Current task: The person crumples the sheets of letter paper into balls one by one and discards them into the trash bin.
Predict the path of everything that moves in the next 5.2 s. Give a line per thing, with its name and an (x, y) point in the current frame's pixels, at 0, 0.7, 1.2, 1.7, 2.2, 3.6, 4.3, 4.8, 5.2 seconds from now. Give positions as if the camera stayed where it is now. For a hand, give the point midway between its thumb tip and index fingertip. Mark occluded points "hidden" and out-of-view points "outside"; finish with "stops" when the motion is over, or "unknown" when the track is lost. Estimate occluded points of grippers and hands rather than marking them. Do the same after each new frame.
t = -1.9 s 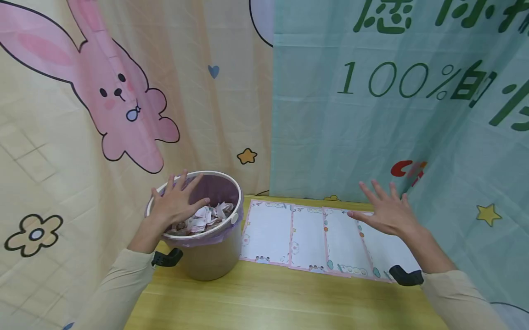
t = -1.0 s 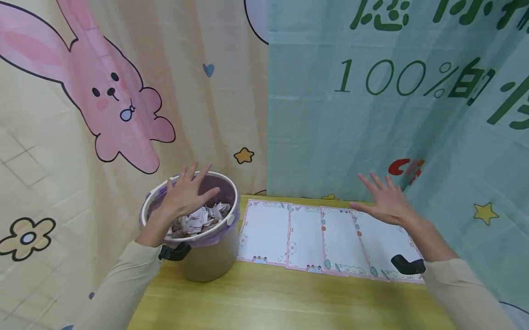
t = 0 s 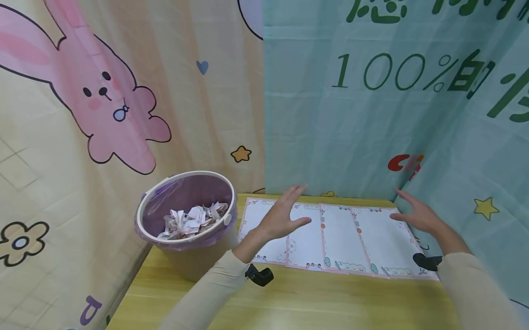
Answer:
white letter paper with pink border: (387, 240) (387, 240) (387, 240) (387, 240) (387, 240) (385, 239) (381, 227) (374, 221) (359, 213)
left hand: (307, 203) (342, 242) (357, 257) (372, 265) (372, 268) (373, 271) (364, 248) (354, 239) (340, 232)
right hand: (394, 204) (412, 234) (414, 252) (412, 260) (412, 260) (413, 265) (408, 250) (399, 241) (385, 232)

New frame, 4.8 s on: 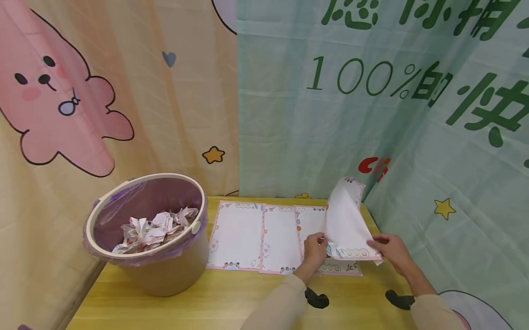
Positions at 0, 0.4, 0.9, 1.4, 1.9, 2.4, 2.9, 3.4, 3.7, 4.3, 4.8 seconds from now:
white letter paper with pink border: (346, 223) (333, 216) (323, 211) (306, 206) (288, 207) (287, 204) (283, 212) (286, 214) (289, 219) (293, 226) (298, 229)
left hand: (328, 241) (314, 235) (304, 232) (286, 236) (269, 240) (257, 230) (259, 228) (264, 227) (275, 230) (275, 239) (276, 248)
right hand: (369, 241) (356, 234) (346, 230) (332, 229) (314, 219) (305, 223) (287, 236) (290, 236) (286, 239) (282, 245) (280, 243)

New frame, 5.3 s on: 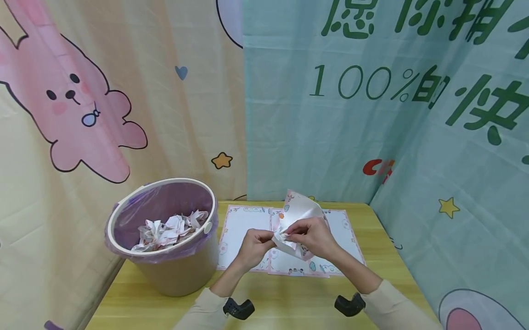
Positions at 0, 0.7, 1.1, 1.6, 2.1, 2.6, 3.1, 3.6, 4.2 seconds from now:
white letter paper with pink border: (298, 225) (285, 228) (284, 236) (281, 239) stops
left hand: (280, 241) (258, 241) (257, 247) (256, 240) (256, 238) (265, 237) (269, 238) (275, 238) (276, 236)
right hand: (285, 238) (310, 218) (307, 224) (305, 230) (303, 231) (296, 236) (291, 236) (281, 242) (284, 238)

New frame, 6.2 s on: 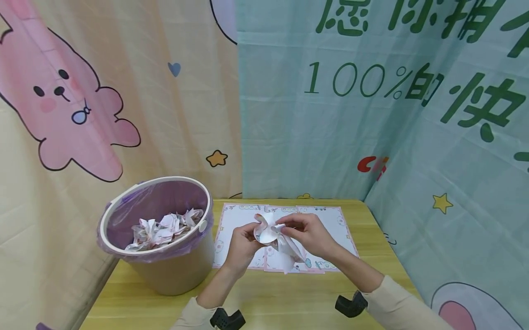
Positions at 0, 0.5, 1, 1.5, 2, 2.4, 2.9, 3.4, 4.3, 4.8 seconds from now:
right hand: (277, 229) (276, 242) (278, 233) (274, 241) (288, 241) (296, 245) (291, 238) (285, 237) (280, 235) (273, 242)

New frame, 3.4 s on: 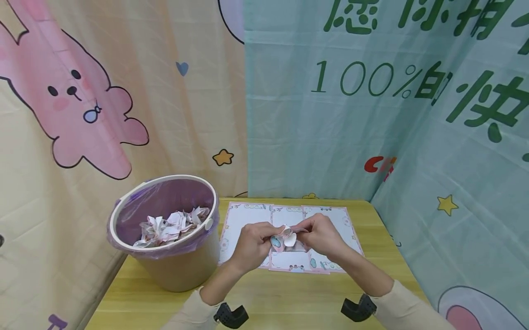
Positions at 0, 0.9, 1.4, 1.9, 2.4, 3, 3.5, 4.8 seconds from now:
white letter paper with pink border: (286, 240) (277, 235) (273, 239) (273, 242) (275, 245) (275, 240) (275, 241) (279, 249)
left hand: (280, 234) (266, 232) (266, 234) (268, 236) (272, 242) (271, 245) (271, 251) (277, 247)
right hand: (291, 236) (285, 234) (279, 241) (272, 242) (270, 251) (277, 241) stops

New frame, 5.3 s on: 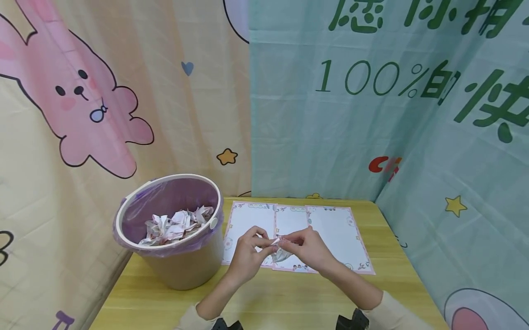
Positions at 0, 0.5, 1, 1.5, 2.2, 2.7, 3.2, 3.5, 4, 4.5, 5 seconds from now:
white letter paper with pink border: (281, 249) (284, 248) (283, 249) (277, 253) (278, 251) (282, 250) (278, 247) (278, 249) (284, 264) (279, 251) (281, 241)
left hand: (276, 248) (276, 249) (277, 254) (270, 252) (274, 253) (276, 252) (271, 248) (267, 251) (274, 264) (273, 253) (276, 242)
right hand: (277, 244) (277, 242) (278, 243) (279, 247) (278, 246) (279, 245) (280, 239) (290, 243) (291, 263) (279, 251) (280, 236)

